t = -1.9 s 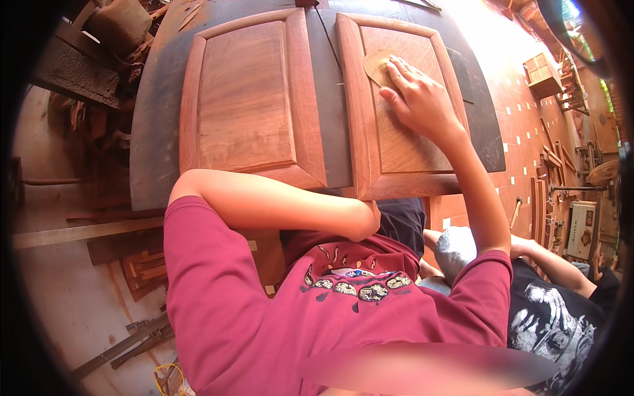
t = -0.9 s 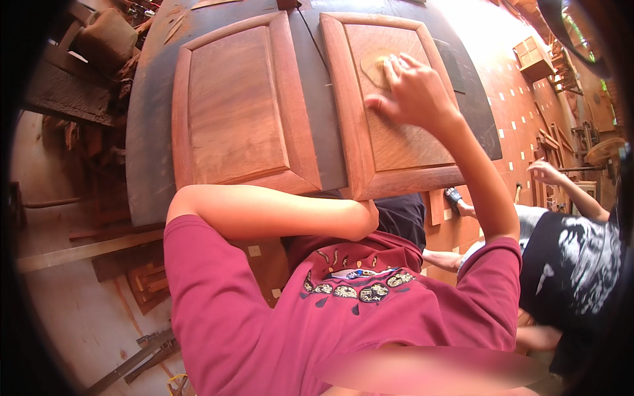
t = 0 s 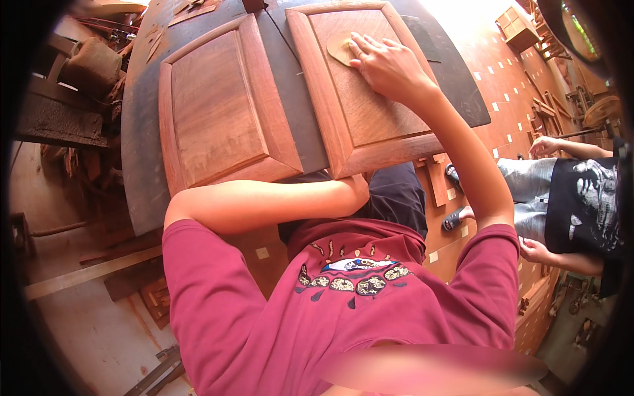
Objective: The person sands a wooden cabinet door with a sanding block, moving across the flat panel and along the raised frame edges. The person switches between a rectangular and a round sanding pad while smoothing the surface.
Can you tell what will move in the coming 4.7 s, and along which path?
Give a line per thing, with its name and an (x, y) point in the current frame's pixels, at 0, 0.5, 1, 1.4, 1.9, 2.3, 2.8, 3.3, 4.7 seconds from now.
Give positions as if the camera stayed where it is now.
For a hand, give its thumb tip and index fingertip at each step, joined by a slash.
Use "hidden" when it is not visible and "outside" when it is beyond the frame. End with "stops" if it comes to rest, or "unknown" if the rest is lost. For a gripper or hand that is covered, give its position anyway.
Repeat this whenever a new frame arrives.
round tan sanding disc: (346, 49) (336, 33) (340, 39) (345, 24) (338, 30) (342, 77) (326, 60) (320, 29) (373, 126)
left hand: (346, 198)/(345, 189) (346, 204)/(346, 194) (343, 212)/(343, 203) (344, 210)/(342, 204) (345, 213)/(345, 206) (342, 217)/(341, 209) stops
right hand: (353, 60)/(357, 46) (340, 34)/(339, 32) (347, 40)/(340, 33) (348, 23)/(344, 19) (349, 32)/(347, 30) (347, 73)/(341, 71) (336, 60)/(327, 57) (329, 33)/(320, 31) (381, 134)/(366, 129)

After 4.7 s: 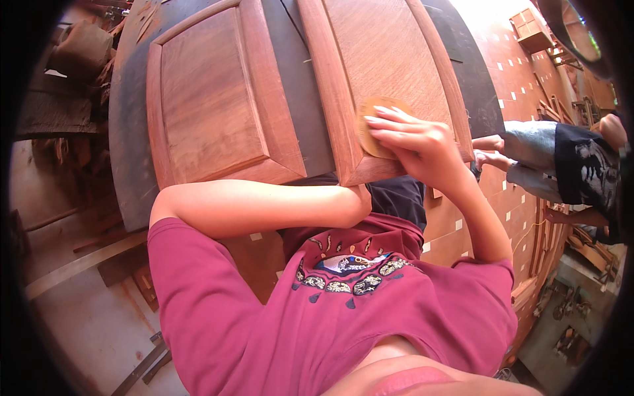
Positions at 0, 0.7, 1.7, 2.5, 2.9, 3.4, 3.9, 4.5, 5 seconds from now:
round tan sanding disc: (384, 127) (386, 4) (404, 49) (422, 117) (361, 133) (414, 107) (385, 79) (372, 44) (355, 7)
right hand: (392, 136)/(376, 129) (385, 5)/(391, 8) (409, 52)/(405, 42) (417, 119)/(427, 108) (355, 144)/(365, 124) (414, 112)/(421, 104) (384, 84)/(389, 80) (380, 48)/(376, 40) (357, 11)/(365, 14)

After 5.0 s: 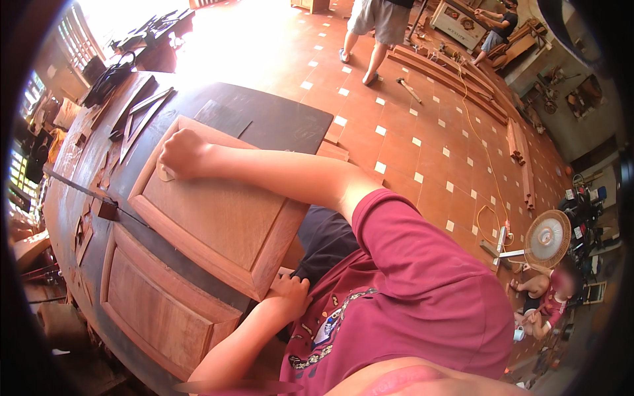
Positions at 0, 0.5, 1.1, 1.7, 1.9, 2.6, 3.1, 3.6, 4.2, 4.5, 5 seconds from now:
round tan sanding disc: (168, 168) (166, 172) (186, 168) (198, 163) (191, 170) (194, 168) (194, 169) (192, 169) (199, 174) (199, 174) (221, 202)
right hand: (172, 169)/(179, 164) (174, 169)/(174, 164) (168, 166)/(176, 158) (181, 166)/(187, 158) (195, 169)/(190, 164) (198, 168)/(199, 158) (201, 168)/(203, 157) (205, 173)/(203, 158) (203, 175)/(202, 167) (205, 177)/(200, 173) (231, 206)/(221, 199)

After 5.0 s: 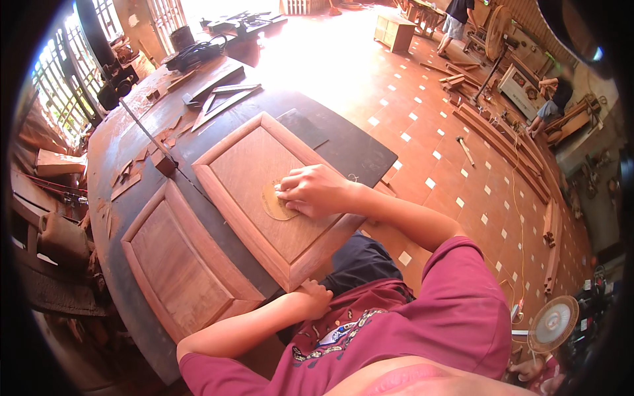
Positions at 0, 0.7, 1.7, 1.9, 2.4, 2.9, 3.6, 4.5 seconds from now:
round tan sanding disc: (282, 199) (250, 153) (264, 179) (260, 182) (250, 167) (244, 160) (277, 186) (271, 157)
right hand: (289, 205)/(282, 196) (253, 154)/(258, 156) (268, 176)/(273, 173) (259, 192)/(250, 174) (230, 162)/(223, 145) (217, 156)/(210, 135) (244, 202)/(224, 171) (238, 161)/(227, 137)

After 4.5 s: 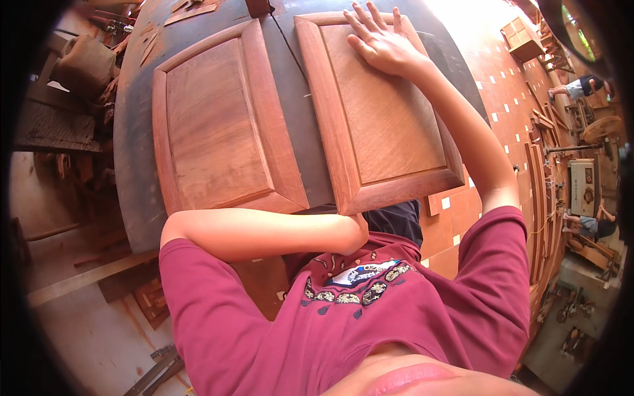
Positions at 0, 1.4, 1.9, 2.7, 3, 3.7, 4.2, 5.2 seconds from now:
round tan sanding disc: (384, 57) (400, 23) (419, 65) (399, 23) (434, 115) (401, 27) (434, 155) (433, 155)
left hand: (337, 244)/(339, 235) (338, 239)/(340, 229) (340, 231)/(340, 222) (336, 232)/(335, 223) (333, 242)/(334, 232) (340, 240)/(337, 225) (327, 241)/(331, 233) (326, 241)/(331, 232)
right hand: (348, 39)/(347, 10) (388, 2)/outside (407, 44)/(415, 25) (392, 13)/(396, 1) (425, 89)/(429, 63) (393, 12)/(395, 1) (424, 124)/(427, 89) (428, 124)/(432, 90)

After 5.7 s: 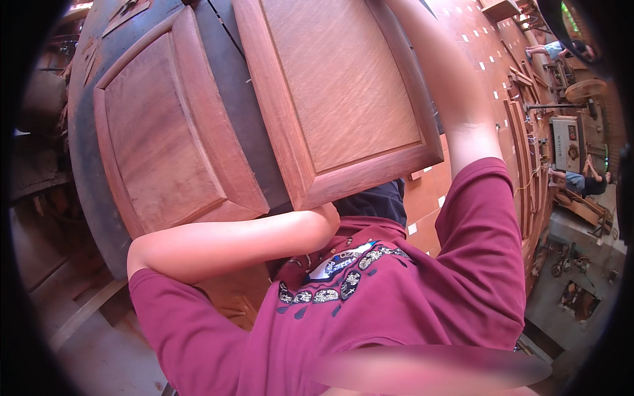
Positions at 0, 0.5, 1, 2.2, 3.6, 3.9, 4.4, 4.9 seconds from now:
round tan sanding disc: (410, 95) (408, 65) (393, 48) (385, 32) hidden (422, 121) hidden hidden
left hand: (309, 228)/(308, 221) (301, 233)/(304, 223) (298, 226)/(300, 217) (308, 220)/(306, 211) (316, 220)/(324, 204) (315, 226)/(331, 207) (310, 228)/(319, 209) (318, 228)/(326, 207)
right hand: outside (401, 45)/(400, 16) (379, 11)/outside (379, 5)/outside outside (411, 87)/(413, 50) (375, 145)/(392, 99) (333, 159)/(332, 109)

